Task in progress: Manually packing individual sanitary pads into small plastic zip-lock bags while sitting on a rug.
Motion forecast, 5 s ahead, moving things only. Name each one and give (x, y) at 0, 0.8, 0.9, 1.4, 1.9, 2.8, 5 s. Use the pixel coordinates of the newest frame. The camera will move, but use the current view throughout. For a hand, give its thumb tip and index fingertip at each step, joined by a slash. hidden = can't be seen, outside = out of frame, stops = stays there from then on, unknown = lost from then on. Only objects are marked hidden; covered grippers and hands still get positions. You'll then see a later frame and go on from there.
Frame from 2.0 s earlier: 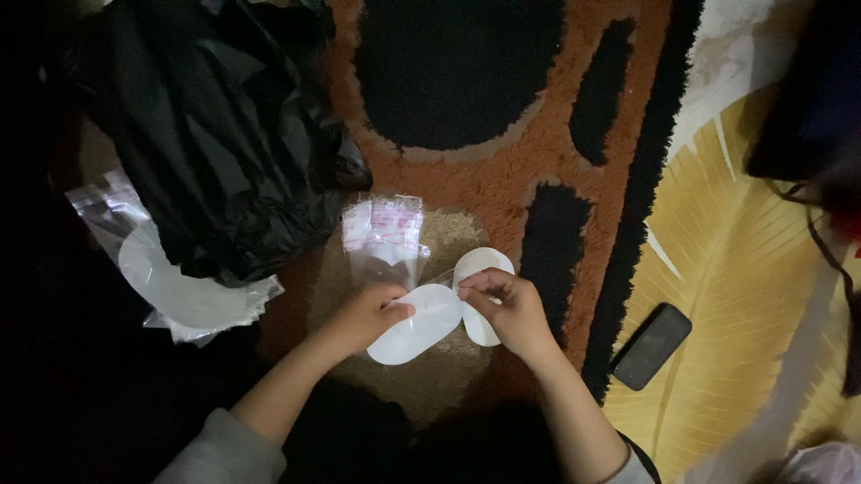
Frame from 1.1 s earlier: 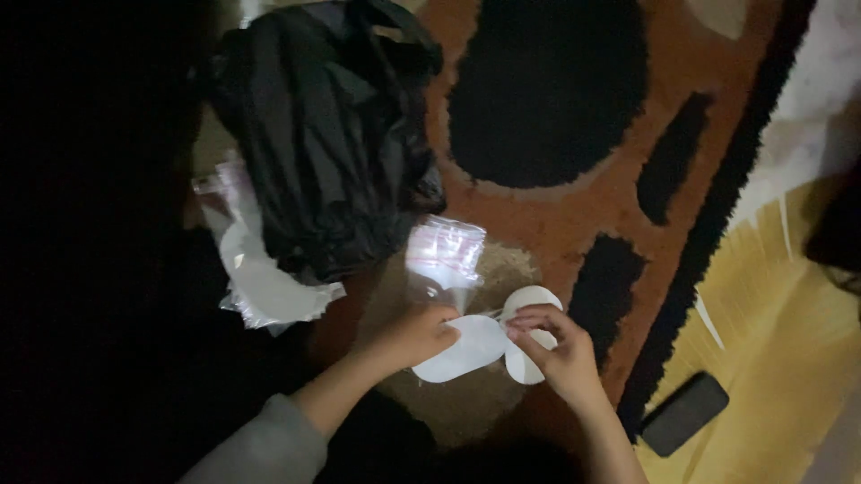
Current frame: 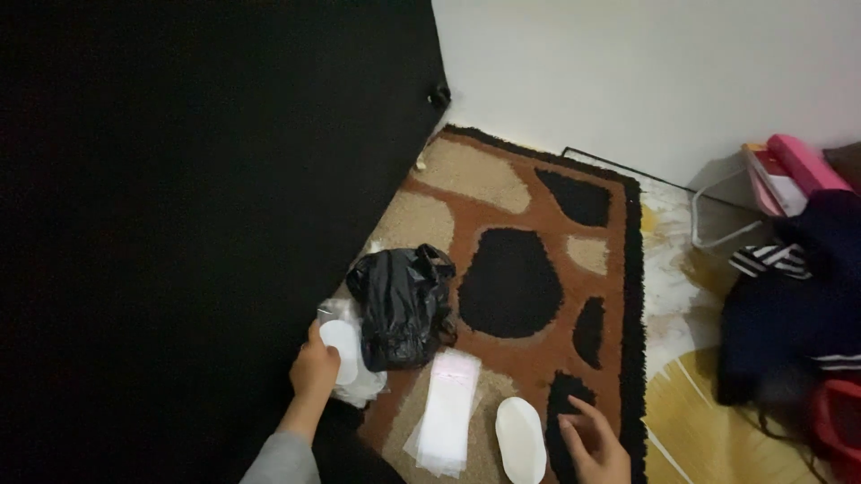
white pad packed in a clear bag: (339, 350) (341, 326) (341, 325) (351, 328) (349, 338) stops
clear zip-lock bag: hidden hidden hidden hidden (450, 403) (481, 422) (516, 445)
left hand: (328, 348)/(313, 323) (347, 346)/(350, 349) (349, 350)/(351, 351) (364, 343)/(353, 325) (441, 400)/(424, 408) (475, 430)/(467, 432) unknown
right hand: (564, 419)/(568, 400) (587, 423)/(592, 410) (587, 422)/(591, 409) (589, 424)/(593, 410) (542, 422)/(541, 411) (513, 420)/(514, 405) (534, 453)/(529, 444)

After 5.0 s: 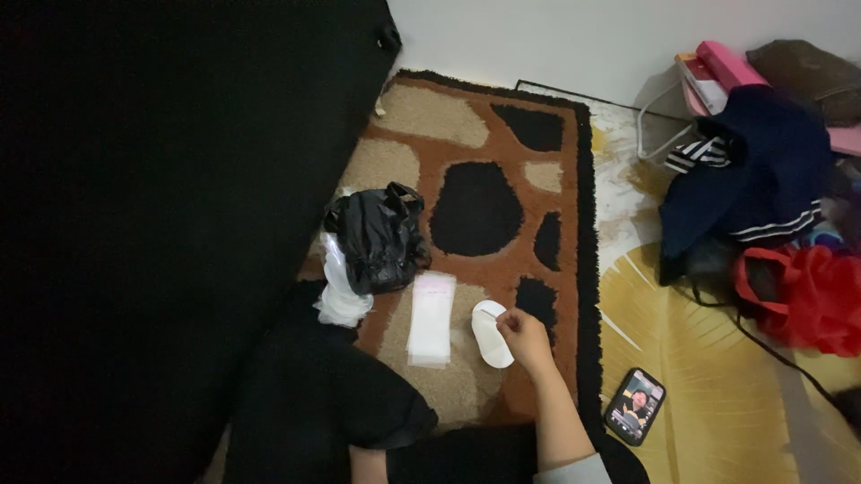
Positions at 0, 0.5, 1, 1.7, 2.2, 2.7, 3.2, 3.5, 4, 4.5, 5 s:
clear zip-lock bag: (486, 325) (489, 332) (479, 340) (422, 342) (451, 314) stops
white oval sanitary pad: (492, 335) (492, 335) (492, 335) (492, 335) (492, 335) (492, 335) (492, 335) (492, 335) (496, 337) (495, 329) (496, 273)
right hand: (501, 328)/(496, 324) (506, 332)/(502, 331) (497, 332)/(489, 333) (439, 332)/(433, 337) (472, 294)/(470, 299) (472, 301)/(470, 303) (476, 294)/(474, 299) (505, 308)/(514, 311) (506, 326)/(515, 325) (511, 322)/(517, 322) (517, 276)/(519, 278)

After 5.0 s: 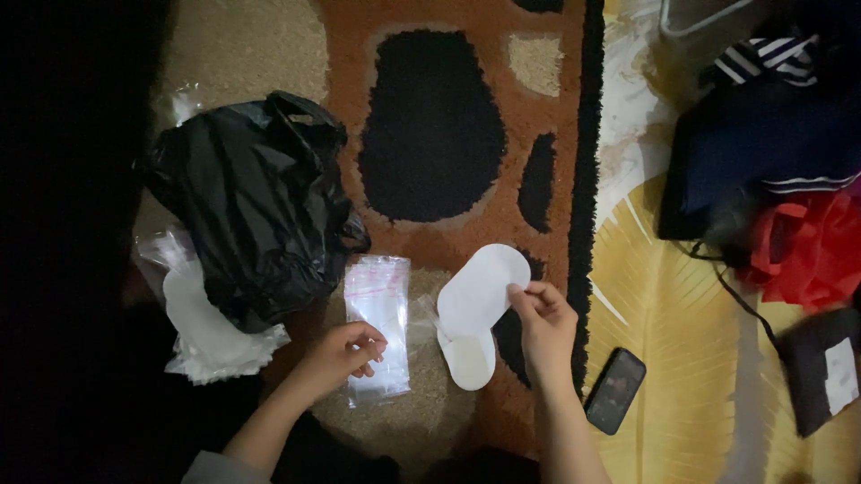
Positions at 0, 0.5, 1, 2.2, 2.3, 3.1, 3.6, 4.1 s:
clear zip-lock bag: (409, 332) (409, 335) (401, 335) (398, 363) (397, 360) (397, 365) stops
white oval sanitary pad: (482, 289) (478, 289) (438, 305) (425, 348) (432, 344) (422, 355) (415, 361) (406, 367)
left hand: (383, 344)/(384, 349) (384, 348)/(386, 350) (382, 343)/(385, 348) (383, 354)/(386, 358) (385, 352)/(387, 355) (382, 363)/(380, 362) stops
right hand: (512, 288)/(516, 292) (509, 288)/(514, 291) (468, 306)/(476, 315) (462, 326)/(458, 331) (467, 323)/(464, 327) (454, 336)/(448, 330) (446, 337)/(440, 334) (443, 337)/(432, 339)

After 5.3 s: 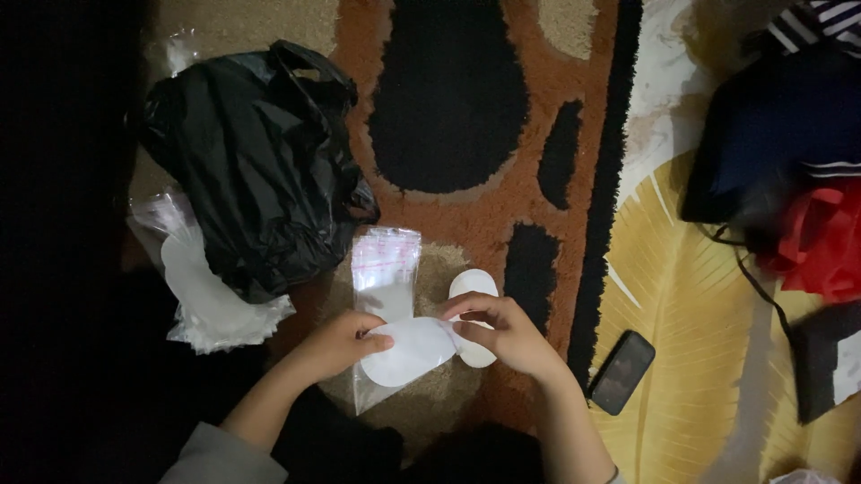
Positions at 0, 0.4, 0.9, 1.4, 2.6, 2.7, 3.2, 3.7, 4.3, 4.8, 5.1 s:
clear zip-lock bag: (404, 355) (406, 356) (409, 356) (409, 345) (405, 350) (407, 346) (405, 340) (407, 327) (411, 348) (396, 315) (347, 322)
white oval sanitary pad: (409, 351) (411, 352) (413, 353) (415, 343) (405, 348) (406, 345) (404, 340) (407, 327) (411, 348) (396, 316) (344, 329)
left hand: (391, 341)/(394, 340) (392, 344)/(395, 345) (398, 349)/(401, 350) (400, 341)/(394, 341) (397, 335)/(388, 343) (396, 327)/(391, 335) (381, 317)/(382, 328) (391, 331)/(387, 316) (385, 339)/(385, 334) (368, 319)/(370, 312) (319, 342)/(306, 313)
right hand: (451, 327)/(438, 318) (448, 330)/(437, 311) (439, 342)/(426, 313) (446, 332)/(441, 304) (446, 328)/(440, 305) (451, 323)/(443, 300) (456, 307)/(459, 270) (447, 318)/(449, 271) (452, 310)/(455, 266) (480, 291)/(488, 259) (514, 317)/(519, 277)

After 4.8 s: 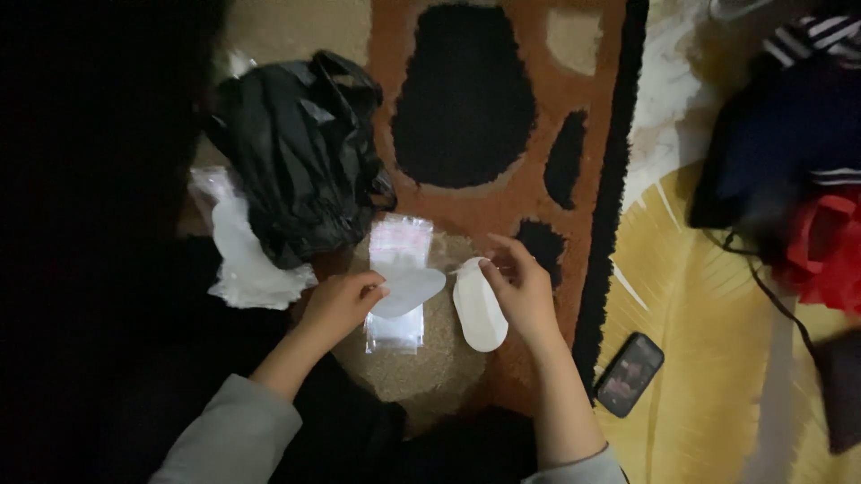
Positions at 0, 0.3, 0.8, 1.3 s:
clear zip-lock bag: (408, 290) (363, 292) (219, 282) (221, 271)
white oval sanitary pad: (408, 292) (360, 299) (223, 290) (224, 277)
left hand: (382, 291)/(384, 288) (337, 306)/(328, 282) (205, 312)/(184, 273) (219, 297)/(190, 253)
right hand: (482, 264)/(490, 237) (508, 278)/(514, 245) (538, 352)/(547, 298) (561, 391)/(562, 343)

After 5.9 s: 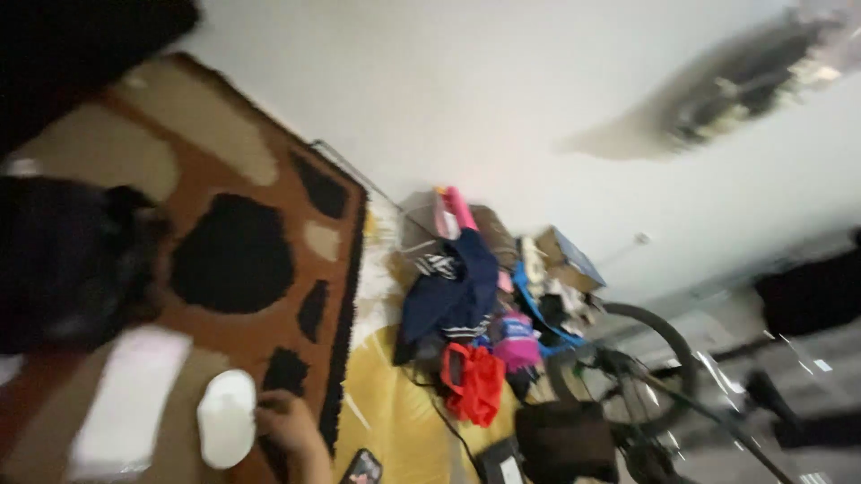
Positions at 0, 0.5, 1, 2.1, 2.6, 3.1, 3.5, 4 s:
clear zip-lock bag: (131, 401) (131, 401) (131, 401) (131, 401) (118, 386) (152, 415) (154, 414) (164, 417)
right hand: (256, 412)/(255, 402) (232, 414)/(234, 401) (226, 405)/(237, 392) (212, 385)/(213, 383) (211, 384)/(212, 380) (176, 392)/(174, 395) (179, 392)/(177, 400) (213, 374)/(209, 377)

